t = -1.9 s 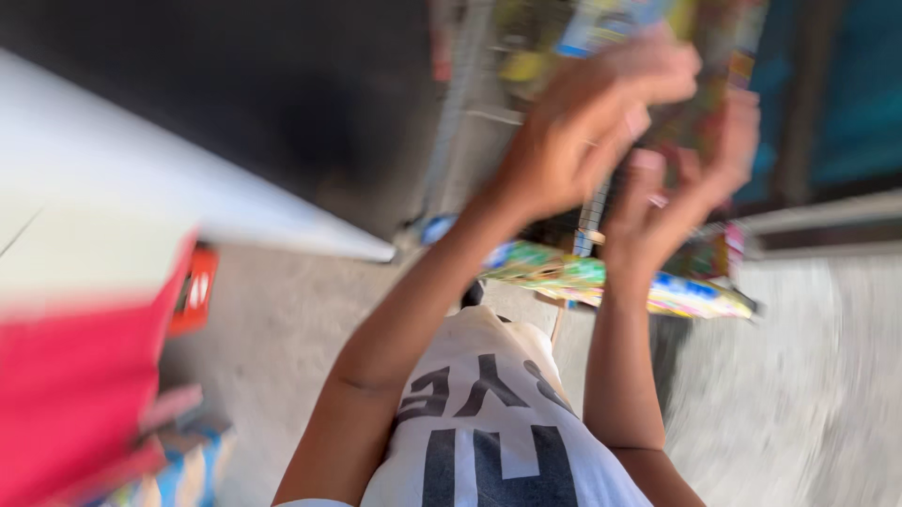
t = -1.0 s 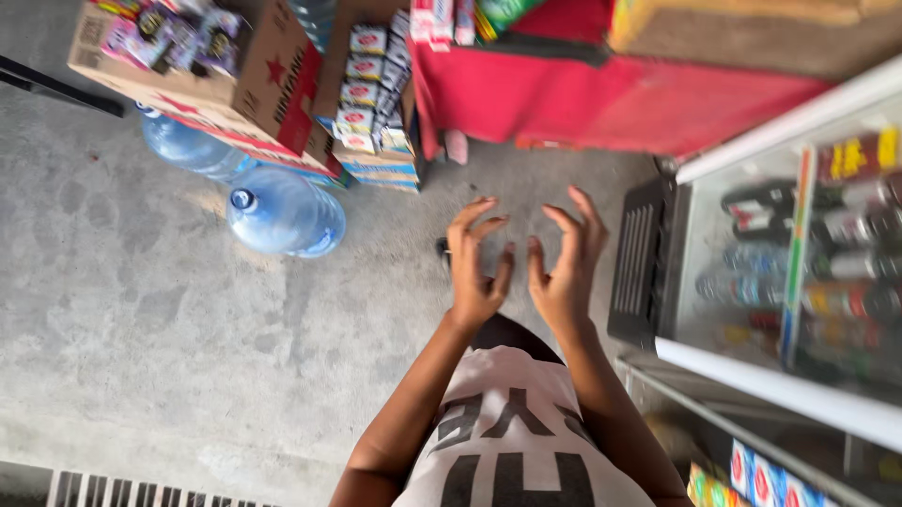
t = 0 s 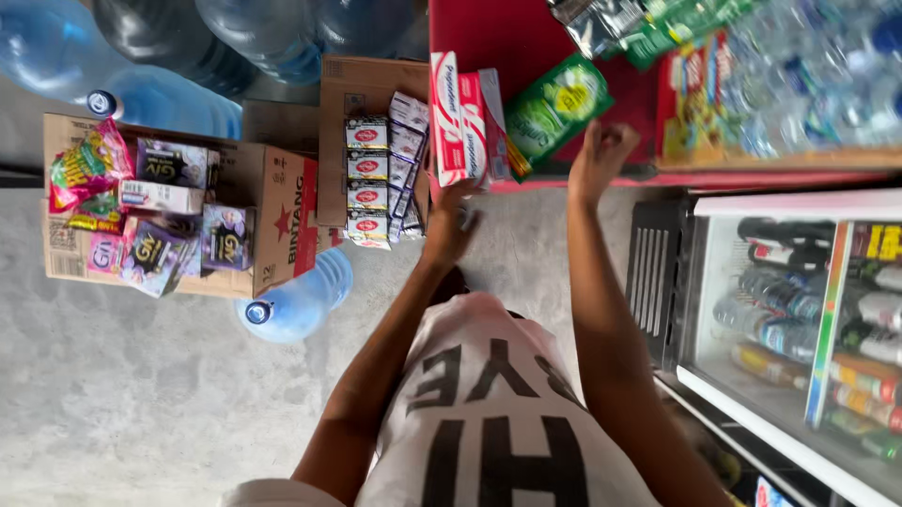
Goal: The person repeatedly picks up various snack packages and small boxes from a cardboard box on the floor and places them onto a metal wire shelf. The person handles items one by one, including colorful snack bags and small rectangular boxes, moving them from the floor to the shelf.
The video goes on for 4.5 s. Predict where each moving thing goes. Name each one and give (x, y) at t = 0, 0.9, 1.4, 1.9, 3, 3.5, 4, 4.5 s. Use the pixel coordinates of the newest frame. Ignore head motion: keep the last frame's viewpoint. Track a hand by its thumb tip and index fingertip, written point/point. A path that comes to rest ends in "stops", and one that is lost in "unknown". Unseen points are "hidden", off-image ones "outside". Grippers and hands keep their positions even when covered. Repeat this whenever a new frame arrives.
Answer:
silver and yellow sachet strip with red logos: (368, 183) (372, 167) (326, 252) (409, 403) outside outside outside outside
left hand: (477, 217)/(477, 195) (390, 205)/(349, 187) (310, 267)/(253, 205) (397, 457)/(431, 425) outside outside outside outside
right hand: (596, 119)/(610, 127) (376, 225)/(372, 193) (399, 275)/(411, 254) (436, 401)/(492, 364) outside outside outside unknown

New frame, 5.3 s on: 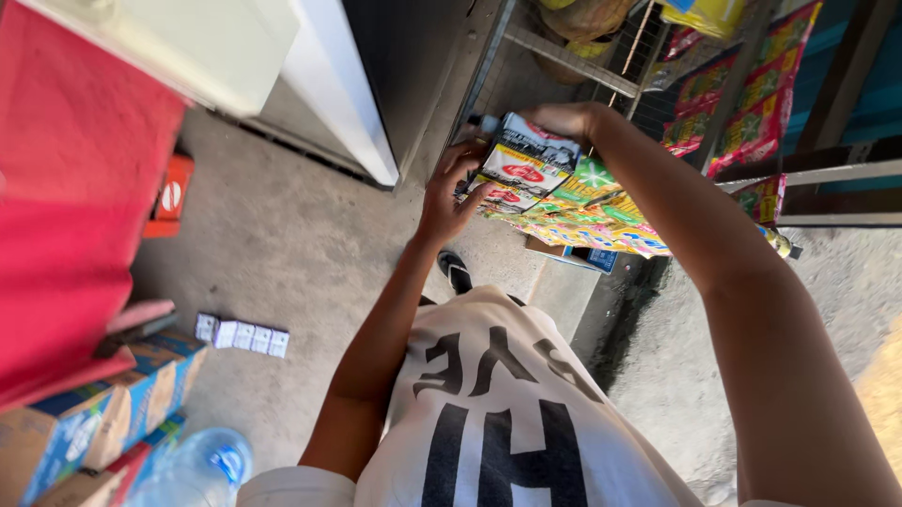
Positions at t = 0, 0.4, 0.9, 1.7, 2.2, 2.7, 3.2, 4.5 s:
silver and yellow sachet strip with red logos: (521, 172) (509, 180) (496, 142) stops
white and purple Dove sachet strip: (242, 335) (242, 335) (242, 335) (242, 335) (242, 335) (262, 325) (242, 343) (352, 313)
left hand: (493, 184)/(477, 165) (492, 196)/(477, 179) (464, 179)/(444, 168) (256, 403)/(236, 415) (289, 392)/(278, 402) (308, 365)/(298, 367) (286, 382)/(261, 396) (316, 347)/(328, 339)
right hand: (518, 122)/(514, 146) (540, 101)/(521, 91) (526, 220)/(529, 209) (277, 383)/(269, 370) (262, 369)/(261, 362) (282, 343)/(286, 322) (264, 345)/(266, 346) (349, 338)/(364, 332)

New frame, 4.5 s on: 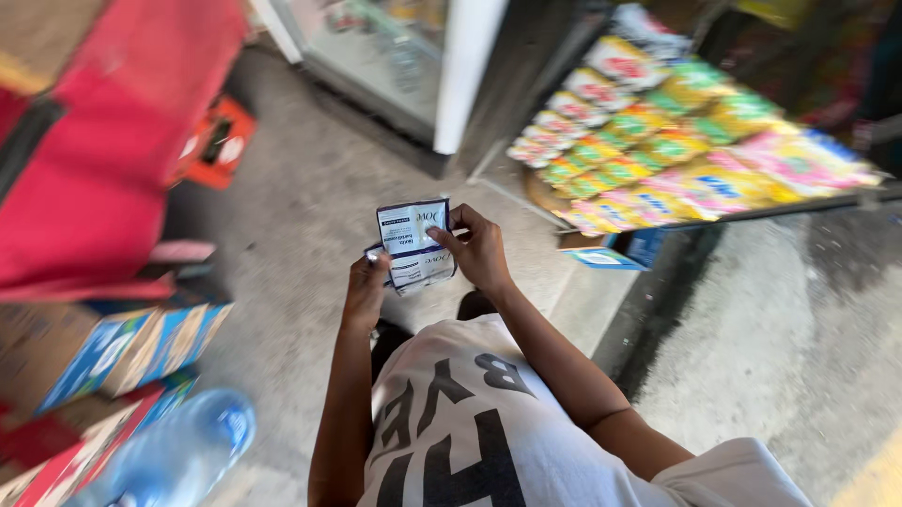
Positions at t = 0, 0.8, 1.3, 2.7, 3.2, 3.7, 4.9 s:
white and purple Dove sachet strip: (414, 245) (564, 175) (617, 102) (597, 120) (623, 105) (623, 105) hidden
left hand: (389, 254)/(398, 254) (580, 220)/(580, 210) (631, 110)/(618, 123) (563, 97)/(567, 70) (431, 187)/(387, 173) (138, 380)/(70, 406) outside
right hand: (435, 231)/(448, 229) (671, 162)/(711, 158) outside (666, 92)/(666, 27) (477, 144)/(494, 104) (132, 339)/(90, 308) outside

